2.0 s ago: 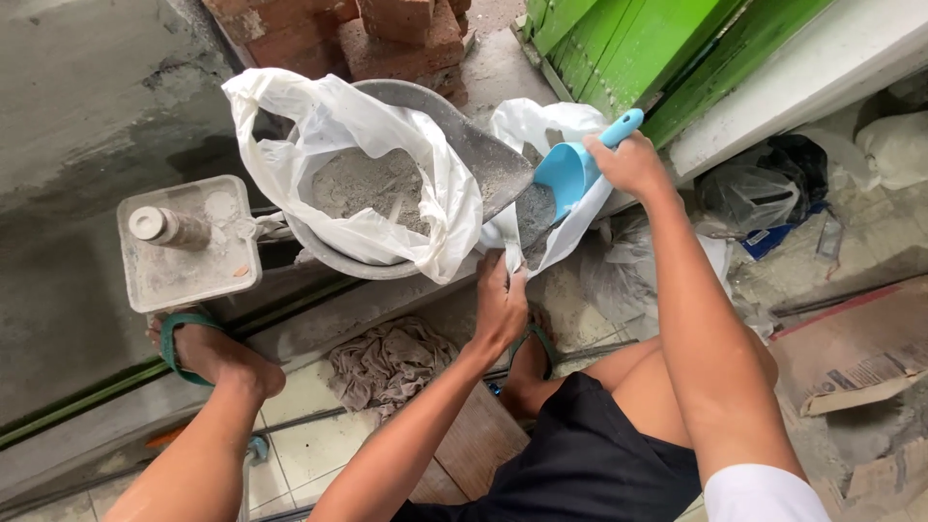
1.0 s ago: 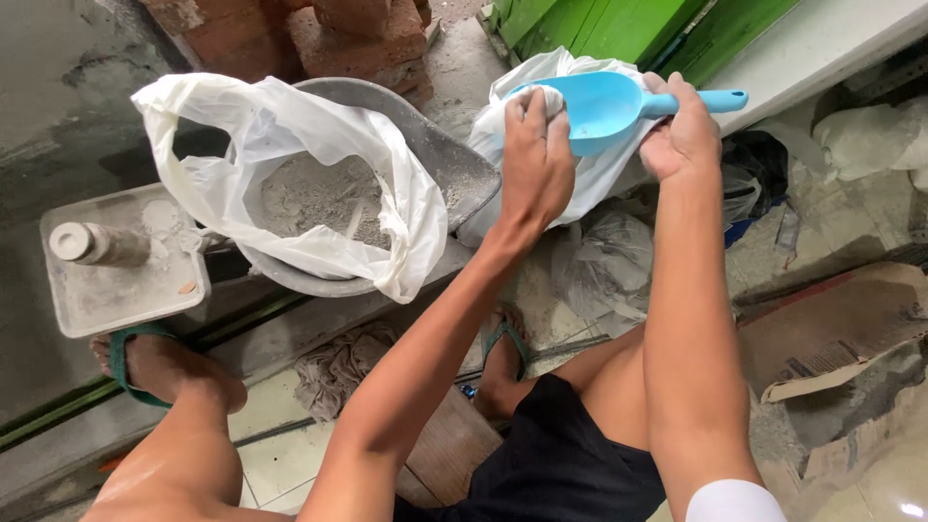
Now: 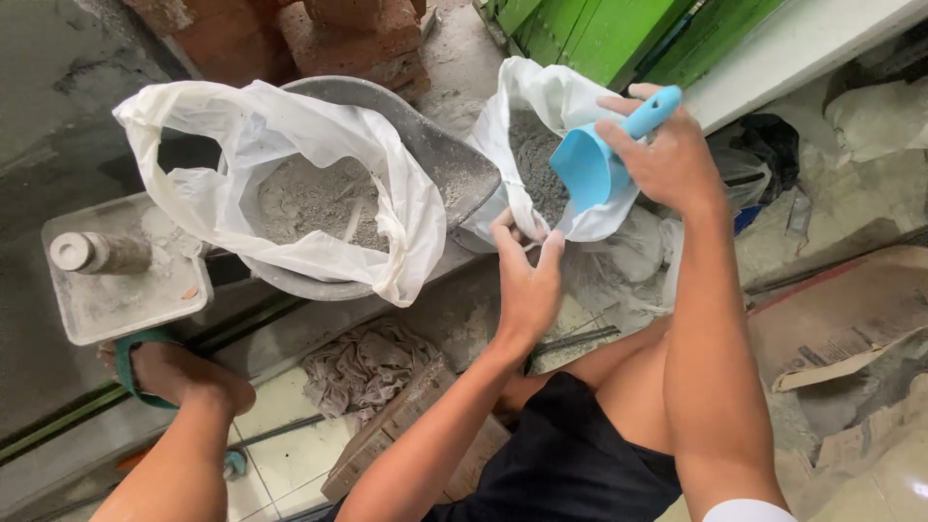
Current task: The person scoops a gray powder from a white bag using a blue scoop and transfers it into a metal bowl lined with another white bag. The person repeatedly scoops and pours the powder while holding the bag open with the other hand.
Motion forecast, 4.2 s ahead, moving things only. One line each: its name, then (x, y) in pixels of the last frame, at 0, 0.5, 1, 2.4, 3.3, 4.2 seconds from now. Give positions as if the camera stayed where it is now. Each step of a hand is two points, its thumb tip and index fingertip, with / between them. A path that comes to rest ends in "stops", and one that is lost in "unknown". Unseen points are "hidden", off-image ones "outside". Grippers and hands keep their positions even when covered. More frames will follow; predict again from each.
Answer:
blue plastic scoop: (602, 155) (572, 162) (575, 161) (329, 208) (329, 210) (362, 172)
large white plastic bag of powder: (297, 188) (297, 188) (297, 188) (298, 210) (295, 238) (309, 212)
small white plastic bag of powder: (548, 157) (539, 177) (527, 167) (477, 185) stops
left hand: (554, 234)/(534, 220) (499, 253)/(515, 253) (489, 263)/(485, 240) (177, 128)/(207, 168) (203, 160)/(240, 169) (172, 126)/(215, 144)
right hand: (602, 123)/(601, 104) (556, 186)/(549, 152) (580, 157)/(574, 118) (330, 249)/(302, 218) (310, 206)/(300, 202) (391, 147)/(381, 137)

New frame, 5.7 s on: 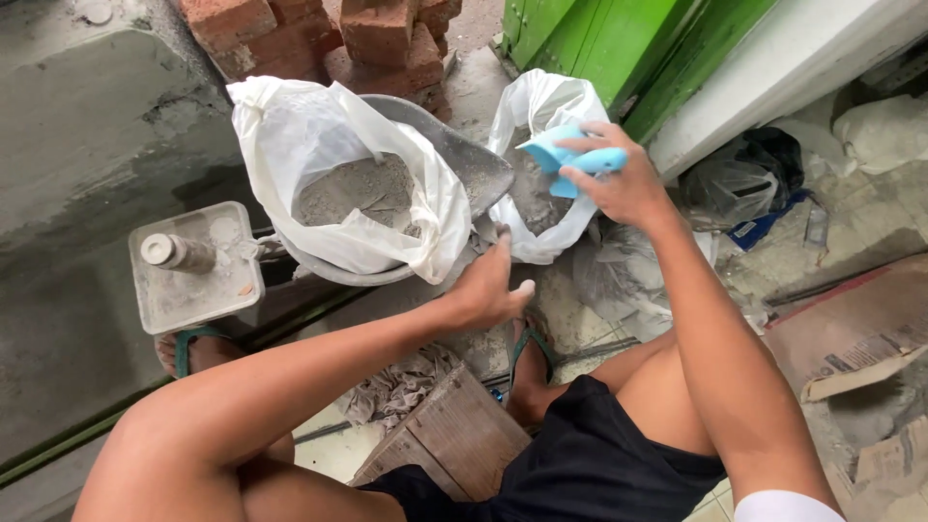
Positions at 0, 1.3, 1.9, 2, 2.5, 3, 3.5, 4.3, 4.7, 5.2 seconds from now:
blue plastic scoop: (568, 157) (412, 162) (370, 194) (363, 203) (408, 179) (369, 196) (366, 204) (387, 190) (369, 197) (375, 203)
large white plastic bag of powder: (352, 181) (357, 189) (345, 181) (348, 181) (370, 201) (362, 204) (345, 222) (355, 228) (342, 230) (337, 222)
small white plastic bag of powder: (542, 171) (484, 168) stops
left hand: (534, 286)/(505, 228) (320, 293)/(362, 226) (324, 266)/(349, 231) (312, 263)/(328, 259) (372, 304)/(367, 272) (311, 157)/(318, 180) (282, 159)/(289, 96) (291, 165)/(337, 144) (264, 126)/(287, 185) (255, 126)/(284, 186)
right hand: (565, 162)/(567, 136) (443, 170)/(427, 120) (368, 218)/(357, 200) (360, 211)/(353, 194) (397, 194)/(379, 172) (366, 221)/(351, 207) (369, 212)/(356, 203) (401, 231)/(369, 222) (380, 217)/(365, 200) (384, 235)/(358, 225)

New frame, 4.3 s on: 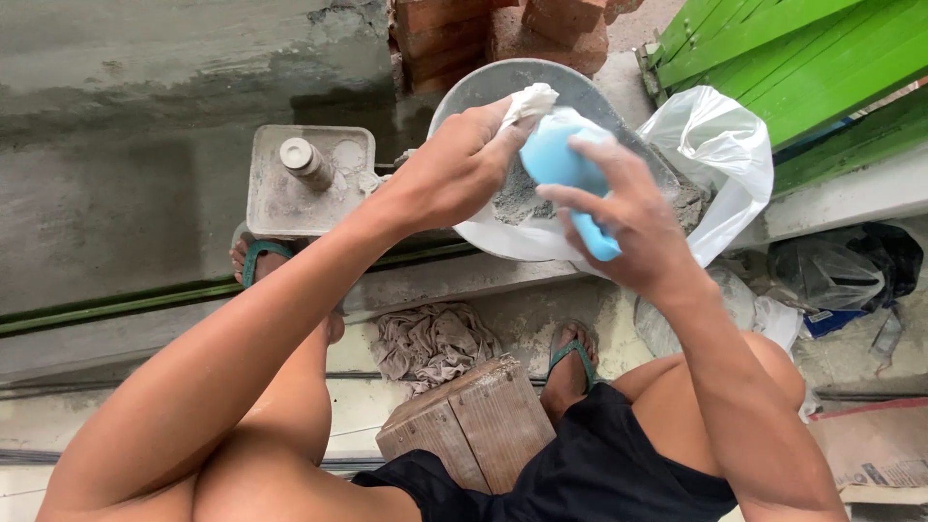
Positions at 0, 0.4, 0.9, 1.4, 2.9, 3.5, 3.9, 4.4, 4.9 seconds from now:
blue plastic scoop: (568, 168) (577, 172) (548, 177) (553, 177) (731, 207) (779, 202) (832, 142) (718, 167) (576, 171)
large white plastic bag of powder: (515, 196) (508, 194) (513, 185) (511, 194) (535, 152) (535, 152) (535, 152) (535, 152) (518, 159)
small white plastic bag of powder: (708, 174) (708, 174) (708, 174) (708, 174) (674, 196) (694, 181) stops
left hand: (535, 115)/(562, 107) (527, 67)/(508, 134) (530, 65)/(511, 134) (538, 87)/(551, 123) (639, 230)/(617, 223) (700, 325)/(710, 290) (589, 228)/(554, 225) (623, 282)/(632, 259) (506, 90)/(521, 98)
right hand: (561, 213)/(540, 195) (584, 196)/(569, 173) (541, 212)/(523, 193) (571, 172)/(560, 162) (721, 221)/(739, 196) (786, 211)/(820, 176) (922, 179)/(922, 135) (782, 185)/(764, 137) (565, 204)/(550, 179)

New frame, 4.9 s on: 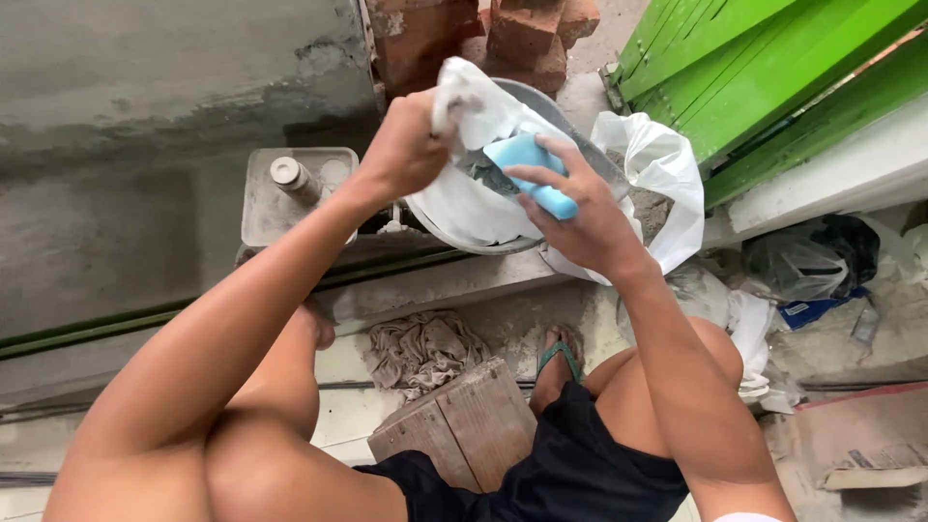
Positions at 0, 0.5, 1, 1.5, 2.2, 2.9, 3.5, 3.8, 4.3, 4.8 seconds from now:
blue plastic scoop: (529, 168) (504, 179) (485, 197) (495, 174) (488, 174) (521, 151) (531, 179) (519, 191) (549, 138) (507, 180)
large white plastic bag of powder: (481, 162) (467, 148) (450, 171) (493, 141) (470, 139) (476, 170) (458, 183) (455, 162) (473, 189) (469, 187)
left hand: (463, 101)/(479, 109) (461, 83)/(424, 58) (481, 110)/(489, 118) (525, 114)/(508, 47) (490, 64)/(464, 98) (500, 73)/(486, 88) (394, 202)/(350, 199) (411, 150)/(404, 164) (424, 260)/(437, 262) (428, 175)/(409, 163)
right hand: (522, 198)/(507, 176) (516, 211)/(496, 189) (483, 227)/(458, 200) (488, 199)/(467, 180) (481, 206)/(461, 188) (533, 138)/(526, 115) (524, 207)/(493, 195) (530, 222)/(498, 208) (532, 159)/(514, 137) (500, 209)/(476, 199)

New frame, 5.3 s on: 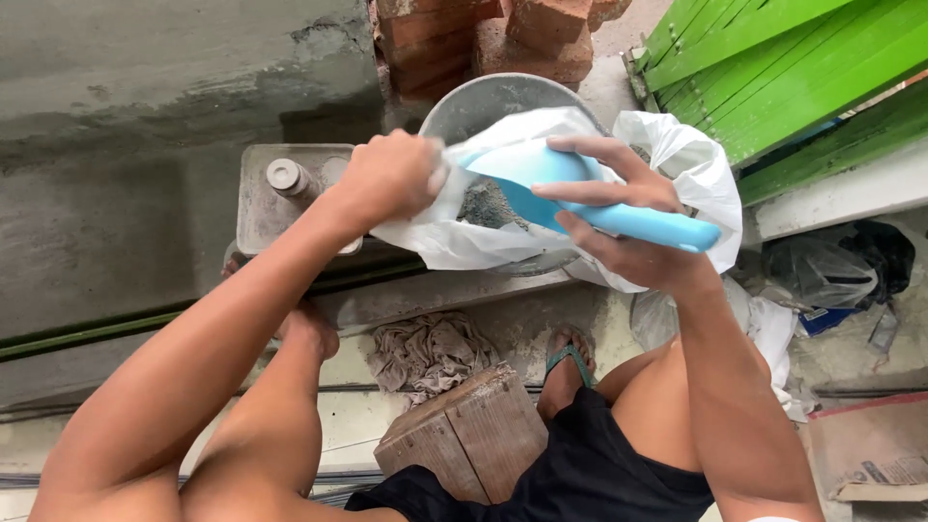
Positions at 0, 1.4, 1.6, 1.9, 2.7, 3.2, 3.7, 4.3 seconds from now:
blue plastic scoop: (558, 188) (553, 174) (560, 169) (614, 151) (884, 230) (696, 215) (808, 162) (702, 190)
large white plastic bag of powder: (486, 200) (489, 190) (483, 184) (481, 169) (515, 155) (515, 155) (515, 155) (479, 160)
small white plastic bag of powder: (684, 181) (684, 181) (684, 181) (684, 181) (684, 181) (700, 201) (671, 247) (671, 247)
left hand: (438, 178)/(422, 178) (513, 104)/(513, 130) (495, 100)/(499, 103) (470, 61)/(478, 43) (669, 341)/(695, 252) (654, 307)/(640, 240) (647, 342)/(665, 261) (489, 259)/(510, 182)
right hand: (554, 214)/(533, 192) (573, 161)/(572, 132) (582, 156)/(578, 126) (677, 141)/(654, 107) outside (673, 237)/(674, 208) (818, 164)/(857, 124) (733, 229)/(734, 169)

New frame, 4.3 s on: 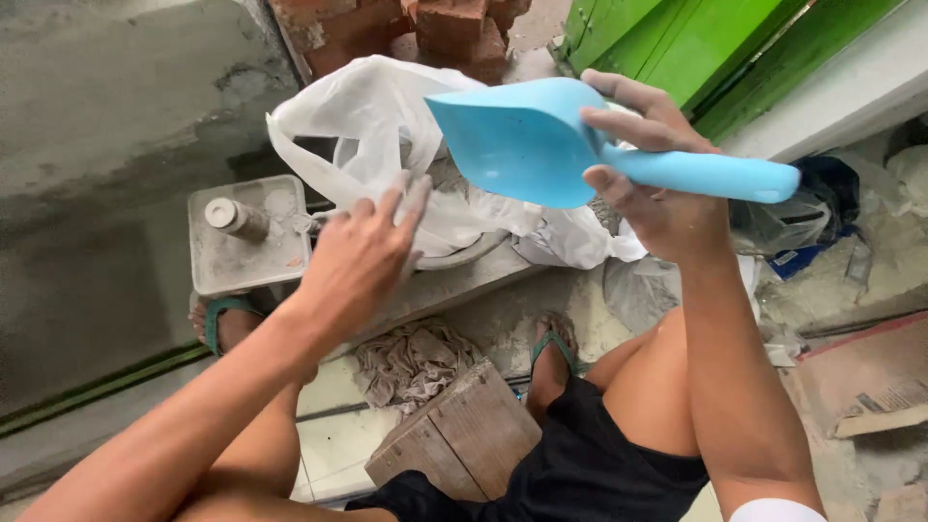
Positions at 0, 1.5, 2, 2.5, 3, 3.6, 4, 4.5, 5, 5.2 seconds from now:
blue plastic scoop: (566, 145) (439, 178) (445, 181) (473, 164) (524, 149) (674, 137) (766, 151) (615, 190) (655, 114) (685, 109)
large white plastic bag of powder: (389, 157) (386, 173) (399, 177) (394, 179) (393, 172) (426, 169) stops
small white plastic bag of powder: (573, 232) (573, 232) (573, 232) (573, 232) (573, 232) (573, 232) (573, 232) (632, 174) (602, 177) (603, 187)
left hand: (421, 250)/(422, 173) (348, 182)/(367, 195) (352, 183)/(370, 191) (326, 166)/(351, 152) (324, 156)/(331, 113) (581, 297)/(609, 242) (594, 281)/(592, 200) (584, 280)/(576, 215) (561, 294)/(556, 232) (563, 309)/(566, 230)
right hand: (600, 177)/(589, 120) (443, 189)/(425, 163) (461, 172)/(459, 148) (501, 142)/(503, 125) (573, 123)/(556, 107) (758, 138)/(721, 108) (837, 149)/(809, 128) (610, 201)/(615, 171) (638, 135)/(638, 115) (713, 104)/(725, 75)

